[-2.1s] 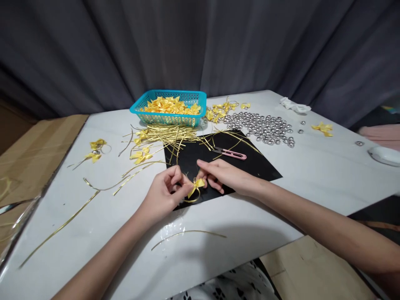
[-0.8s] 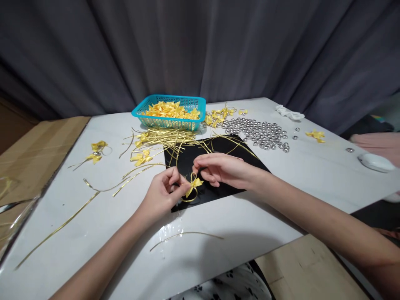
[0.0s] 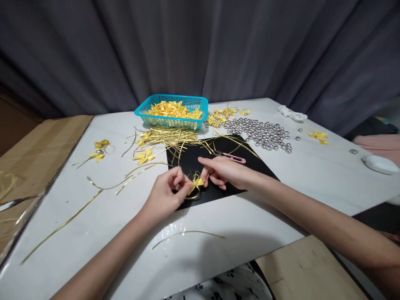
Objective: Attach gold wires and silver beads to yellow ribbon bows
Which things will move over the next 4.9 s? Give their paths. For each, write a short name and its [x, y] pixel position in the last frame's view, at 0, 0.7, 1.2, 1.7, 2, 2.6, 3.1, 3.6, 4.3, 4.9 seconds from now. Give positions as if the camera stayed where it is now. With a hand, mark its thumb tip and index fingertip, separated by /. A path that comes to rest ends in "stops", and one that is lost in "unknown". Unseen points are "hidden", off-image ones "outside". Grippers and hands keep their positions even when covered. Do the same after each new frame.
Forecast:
sewing needle with gold thread: [195, 175] [200, 155] [191, 151] [182, 139] [179, 142] [189, 137] [192, 130] [224, 106] [218, 108] [210, 111]
left hand: [193, 184]/[177, 186] [194, 186]/[178, 188] [190, 185]/[178, 189] [188, 183]/[177, 188] [188, 184]/[177, 187] [188, 184]/[177, 187] [191, 183]/[179, 185] [197, 183]/[196, 182] [197, 187]/[201, 188] [201, 187]/[202, 179]
right hand: [196, 159]/[200, 178] [197, 143]/[198, 149] [189, 145]/[196, 141] [180, 134]/[193, 123] [175, 135]/[188, 125] [186, 132]/[199, 120] [194, 119]/[206, 109] [219, 87]/[227, 84] [209, 89]/[222, 92] [195, 96]/[200, 105]

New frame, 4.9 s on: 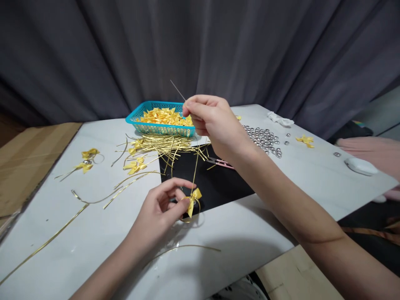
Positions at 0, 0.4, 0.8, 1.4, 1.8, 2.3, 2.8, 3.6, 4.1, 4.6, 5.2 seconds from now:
yellow ribbon bow with silver bead and gold wire: [194, 198] [196, 200] [192, 200] [191, 199] [192, 193] [189, 194] [198, 211] [202, 213] stops
sewing needle with gold thread: [196, 125] [192, 126] [202, 118] [197, 119] [198, 124] [189, 131] [193, 152] [198, 169] stops
pink thread snips: [221, 163] [221, 163] [221, 163] [221, 163] [221, 163] [221, 163] [221, 163] [222, 164] [233, 173] [231, 195] [212, 208]
left hand: [193, 199]/[195, 189] [194, 194]/[194, 203] [191, 194]/[186, 203] [192, 199]/[187, 203] [194, 195]/[191, 191] [192, 197]/[192, 196] [199, 200]/[195, 194] [201, 214]/[205, 196] [197, 212]/[204, 195] stops
right hand: [185, 107]/[189, 116] [178, 110]/[182, 121] [190, 86]/[197, 109] [190, 91]/[194, 110] [188, 101]/[191, 113] [173, 104]/[180, 121] [188, 134]/[187, 141] [232, 166]/[229, 166] [235, 177]/[238, 177] [229, 199]/[244, 208] [210, 211]/[225, 216]

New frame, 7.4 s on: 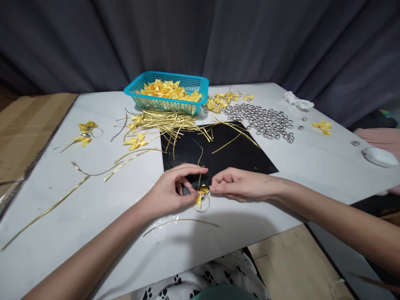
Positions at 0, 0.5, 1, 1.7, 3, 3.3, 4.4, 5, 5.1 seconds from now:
yellow ribbon bow with silver bead and gold wire: [201, 195] [201, 195] [201, 186] [198, 176] [196, 169] stops
pink thread snips: [212, 187] [213, 186] [222, 162] hidden hidden hidden hidden hidden hidden
left hand: [197, 193]/[208, 174] [196, 194]/[208, 173] [200, 185]/[198, 168] [193, 172]/[187, 166] [191, 168]/[189, 171] [195, 171]/[194, 171] [191, 170]/[191, 174] [197, 172]/[193, 172] [196, 172]/[192, 173]
right hand: [208, 191]/[222, 197] [210, 191]/[225, 195] [218, 166]/[225, 165] [197, 168]/[199, 177] [200, 168]/[193, 165] [200, 169]/[193, 168] stops

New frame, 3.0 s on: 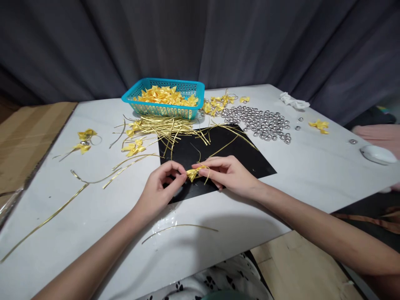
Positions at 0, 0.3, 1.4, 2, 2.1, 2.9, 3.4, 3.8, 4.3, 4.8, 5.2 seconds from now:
yellow ribbon bow with silver bead and gold wire: [193, 174] [194, 174] [193, 178] [194, 177] [194, 177] [192, 168] [195, 165] [190, 169] [195, 164] [193, 170] [193, 170]
right hand: [197, 172]/[190, 170] [197, 173]/[190, 173] [196, 174]/[190, 175] [197, 176]/[190, 172] [198, 175]/[190, 173] [190, 163]/[192, 165] [194, 159]/[194, 160] [186, 182]/[186, 164] [198, 169]/[193, 158] [193, 175]/[190, 164] [192, 175]/[191, 165]

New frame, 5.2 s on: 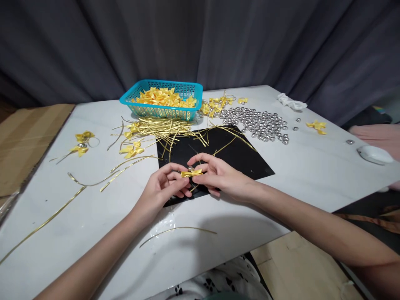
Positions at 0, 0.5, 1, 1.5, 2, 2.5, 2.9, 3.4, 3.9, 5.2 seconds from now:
yellow ribbon bow with silver bead and gold wire: [191, 172] [189, 169] [191, 170] [187, 174] [201, 181] [205, 176] [203, 178] [203, 175] [194, 178] [198, 181]
left hand: [192, 177]/[188, 173] [185, 173]/[180, 169] [185, 173]/[172, 174] [168, 166]/[171, 165] [196, 185]/[193, 183] [187, 178]/[186, 176] [186, 175]/[186, 171] [192, 178]/[189, 186] [190, 177]/[188, 183] [191, 175]/[189, 183]
right hand: [190, 177]/[189, 167] [192, 173]/[193, 159] [195, 170]/[197, 157] [195, 177]/[189, 168] [193, 166]/[190, 177] [195, 168]/[195, 171] [192, 169]/[194, 171] [192, 166]/[194, 169] [193, 176]/[186, 165] [190, 171]/[190, 169]

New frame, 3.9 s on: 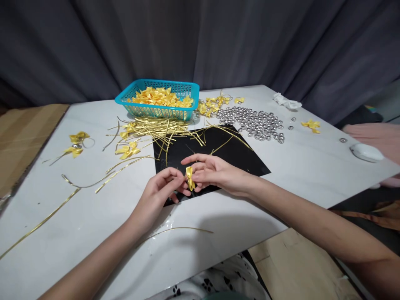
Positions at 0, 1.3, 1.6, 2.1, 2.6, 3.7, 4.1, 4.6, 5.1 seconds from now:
yellow ribbon bow with silver bead and gold wire: [190, 178] [194, 181] [191, 177] [188, 175] [189, 173] [197, 158] [199, 152] [202, 125] [206, 104]
left hand: [186, 176]/[184, 183] [187, 175]/[185, 183] [184, 171]/[182, 180] [188, 175]/[185, 177] [187, 177]/[182, 173] [207, 146]/[201, 165] [192, 148]/[187, 163] [188, 132]/[194, 130] [140, 155]/[141, 150]
right hand: [188, 176]/[182, 165] [186, 171]/[186, 169] [189, 166]/[187, 167] [191, 172]/[189, 166] [192, 166]/[191, 163] [207, 140]/[200, 145] [209, 141]/[208, 150] [206, 110]/[209, 124] [205, 101]/[205, 102]

